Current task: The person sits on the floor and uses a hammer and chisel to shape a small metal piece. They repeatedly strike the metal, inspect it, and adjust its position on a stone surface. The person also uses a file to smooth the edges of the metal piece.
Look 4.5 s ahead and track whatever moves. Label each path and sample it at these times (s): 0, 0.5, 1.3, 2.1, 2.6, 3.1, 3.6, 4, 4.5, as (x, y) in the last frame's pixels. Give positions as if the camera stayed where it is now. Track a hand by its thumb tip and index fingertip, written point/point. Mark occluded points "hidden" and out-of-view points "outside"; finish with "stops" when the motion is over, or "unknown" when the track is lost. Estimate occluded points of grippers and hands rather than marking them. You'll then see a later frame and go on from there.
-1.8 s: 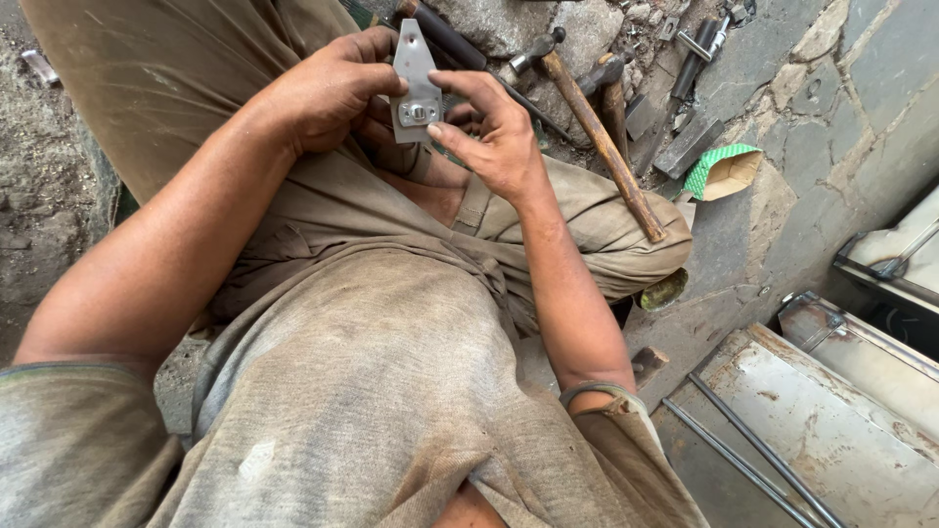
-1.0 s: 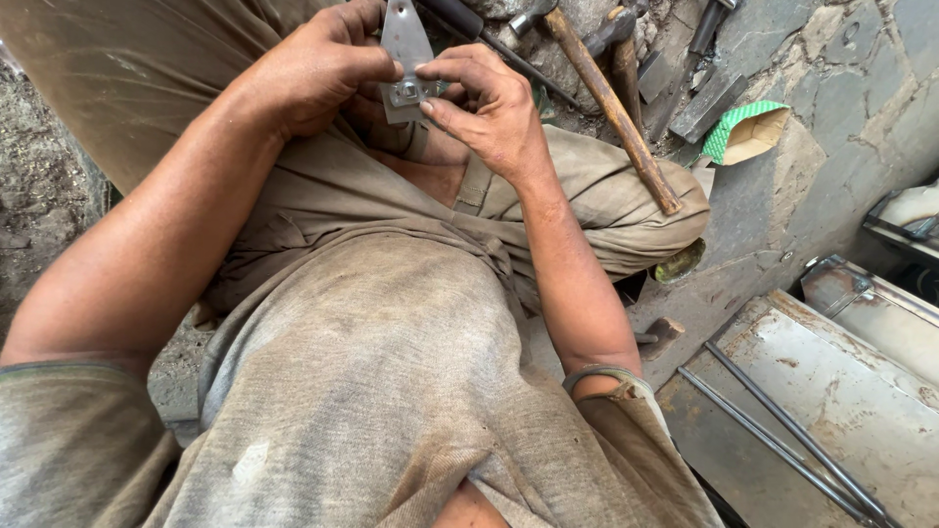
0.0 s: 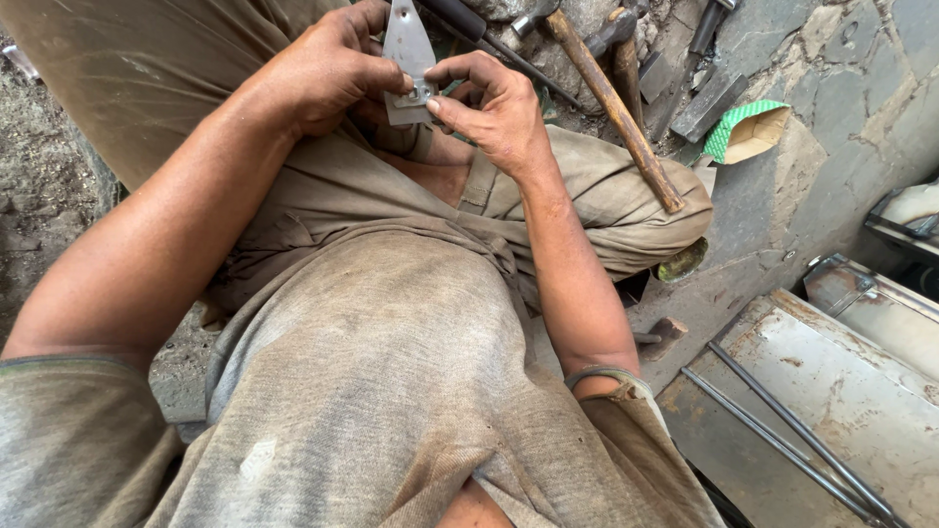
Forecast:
tapered metal plate with holes: (408, 62) (406, 61) (324, 75) (322, 96) (325, 92) (363, 65) (376, 36) (386, 33) (390, 35)
small shiny keyhole fitting: (415, 92) (414, 92) (335, 100) (331, 119) (337, 115) (373, 90) (390, 67) (398, 68) (400, 69)
thin marking stick: hidden hidden hidden hidden hidden hidden (425, 62) (405, 64) (403, 68)
left hand: (407, 80)/(416, 27) (402, 80)/(413, 20) (322, 86)/(327, 43) (317, 103)/(319, 66) (321, 103)/(322, 64) (361, 81)/(363, 39) (380, 54)/outside stops
right hand: (430, 103)/(433, 77) (475, 91)/(478, 55) outside outside outside outside (440, 65)/(440, 49) (421, 68)/(418, 55) (414, 71)/(415, 61)

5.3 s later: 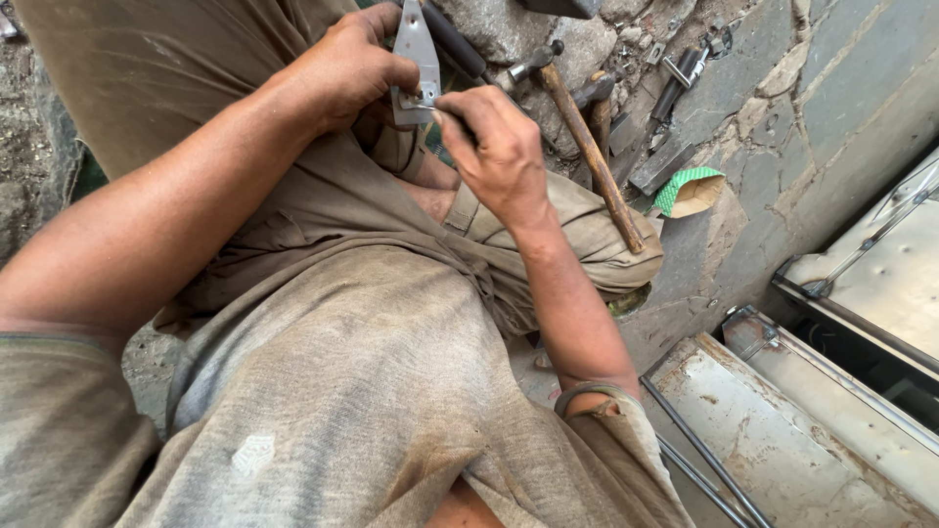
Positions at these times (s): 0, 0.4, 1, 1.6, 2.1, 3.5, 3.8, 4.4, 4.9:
tapered metal plate with holes: (418, 65) (422, 58) (423, 57) (420, 67) (374, 84) (398, 80) (475, 119) (579, 105) (573, 96)
small shiny keyhole fitting: (421, 95) hidden hidden (422, 100) (370, 111) hidden hidden (460, 140) (460, 140)
rectangular steel anvil block: (562, 6) (562, 6) (562, 6) (562, 6) (562, 6) (562, 6) (562, 6) outside outside
thin marking stick: (424, 107) hidden hidden hidden (669, 7) hidden hidden hidden hidden
left hand: (413, 78)/(423, 29) (419, 79)/(432, 41) (420, 77)/(432, 41) (415, 82)/(429, 41) (372, 95)/(385, 56) (398, 62)/(421, 55) (429, 64)/(440, 50) outside outside
right hand: (440, 112)/(444, 101) (422, 108)/(431, 100) (421, 105)/(428, 87) (537, 97)/(546, 88) outside (480, 90)/(487, 55) (519, 101)/(523, 84) (585, 135)/(594, 120) (586, 129)/(590, 115)

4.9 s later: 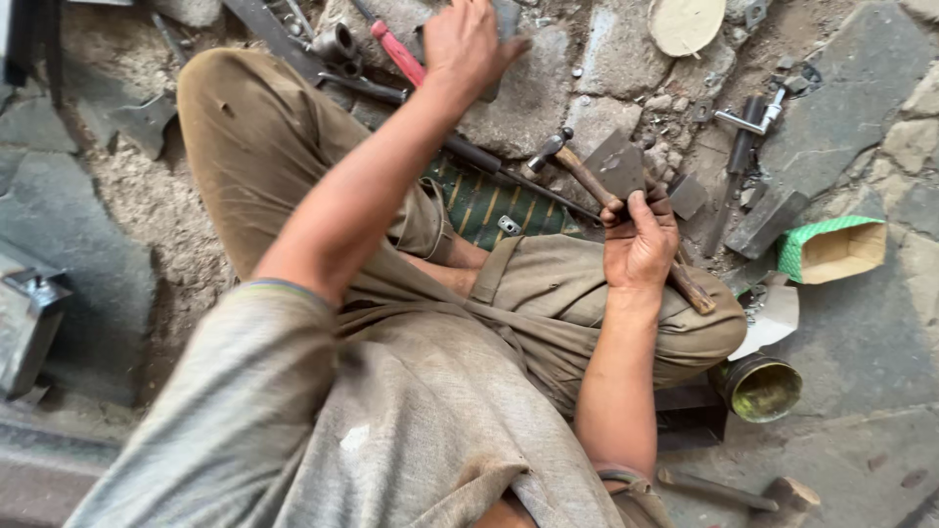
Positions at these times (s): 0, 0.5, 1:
left hand: (524, 37)/(474, 14) (327, 38)/(322, 40) (373, 25)/outside

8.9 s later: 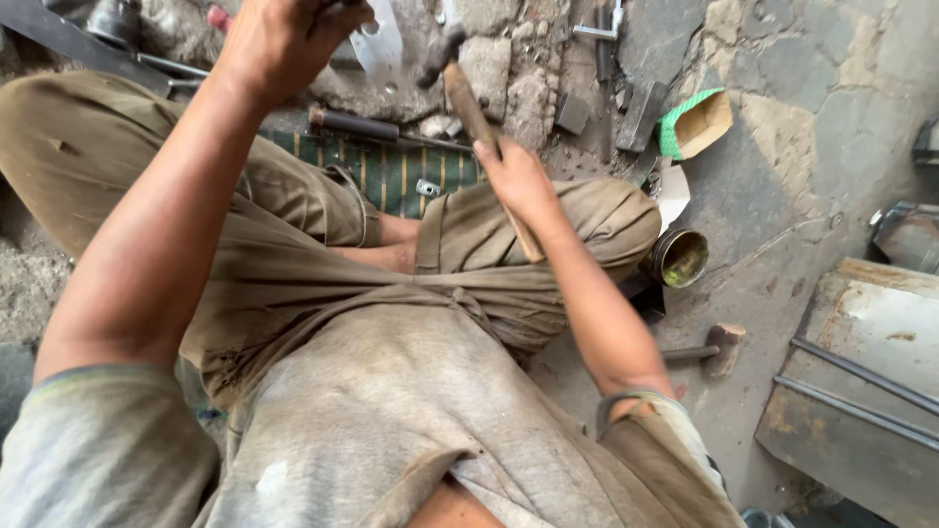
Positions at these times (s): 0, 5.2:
ball-peen hammer with wooden handle: (481, 135) (463, 125)
left hand: (352, 29)/(353, 35) outside
right hand: (479, 129)/(490, 124) (467, 140)/(456, 167)

